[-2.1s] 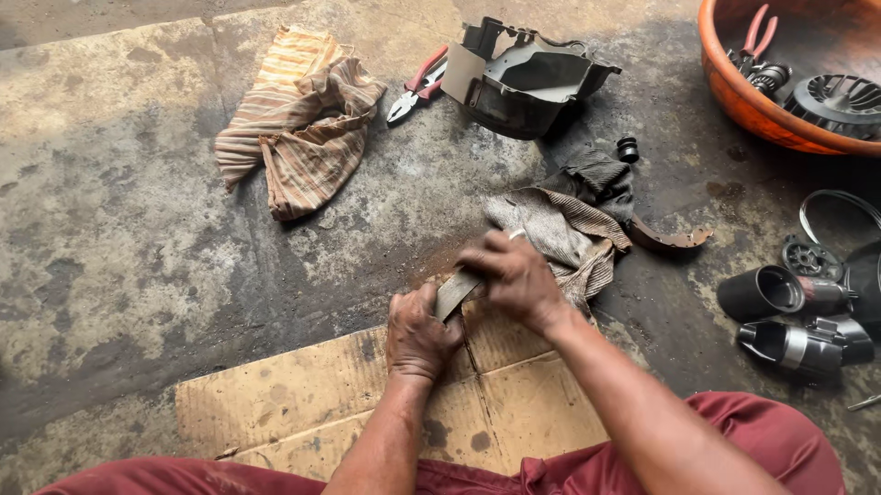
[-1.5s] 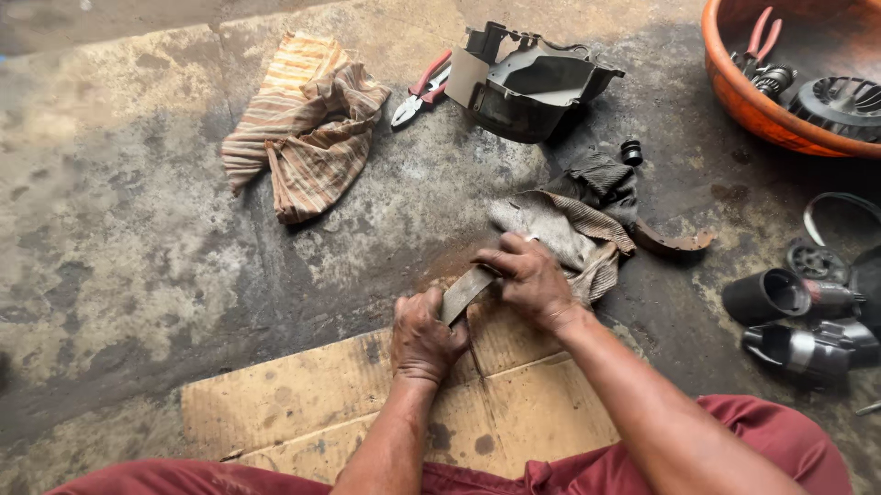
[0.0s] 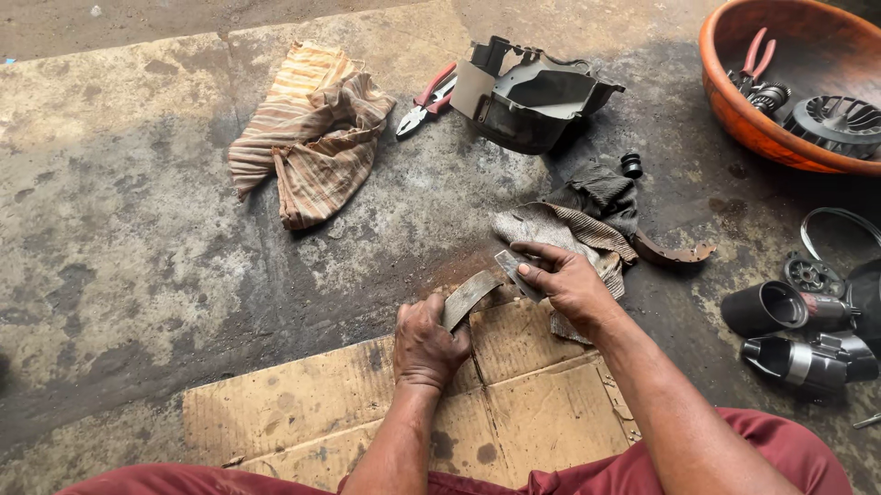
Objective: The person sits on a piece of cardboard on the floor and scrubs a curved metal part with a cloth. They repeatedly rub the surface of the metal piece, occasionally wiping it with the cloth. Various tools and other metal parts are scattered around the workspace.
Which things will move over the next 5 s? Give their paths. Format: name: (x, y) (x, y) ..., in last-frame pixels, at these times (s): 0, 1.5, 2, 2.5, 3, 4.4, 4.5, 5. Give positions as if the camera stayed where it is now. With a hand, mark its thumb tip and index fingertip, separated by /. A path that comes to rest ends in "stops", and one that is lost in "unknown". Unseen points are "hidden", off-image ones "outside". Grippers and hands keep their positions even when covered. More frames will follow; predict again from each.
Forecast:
small grey piece of emery cloth: (518, 272) (500, 280) (509, 284) (508, 276) (503, 280) (493, 279) (496, 278) (512, 271)
right hand: (517, 268)/(508, 245) (487, 271)/(478, 272) (496, 275)/(488, 274) (494, 272)/(486, 272) (491, 273)/(485, 272) (489, 275)/(483, 274) (490, 274)/(480, 278) (489, 280)/(475, 283)

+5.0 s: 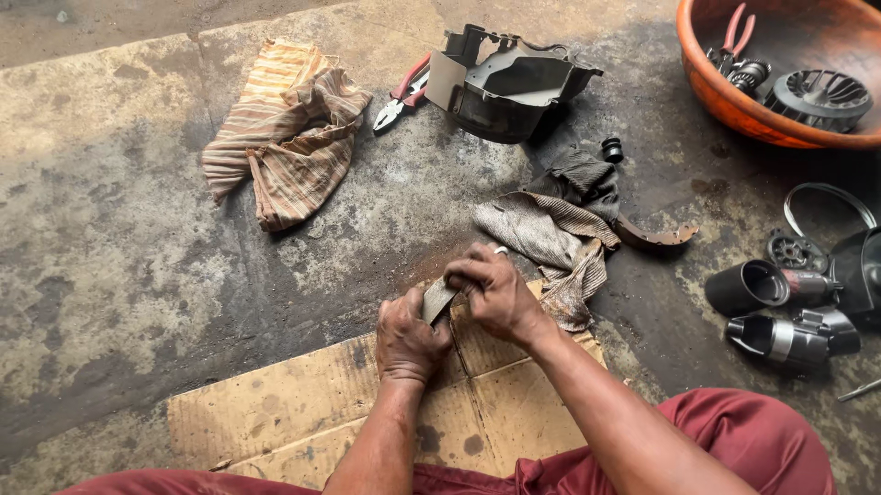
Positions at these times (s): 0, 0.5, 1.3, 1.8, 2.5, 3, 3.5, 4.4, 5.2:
right hand: (474, 273)/(460, 276) (506, 254)/(497, 245) (496, 258)/(482, 259) (498, 256)/(492, 250) (492, 263)/(478, 260) (476, 270)/(456, 266) (484, 273)/(464, 268) (485, 281)/(460, 274) (492, 260)/(483, 253)

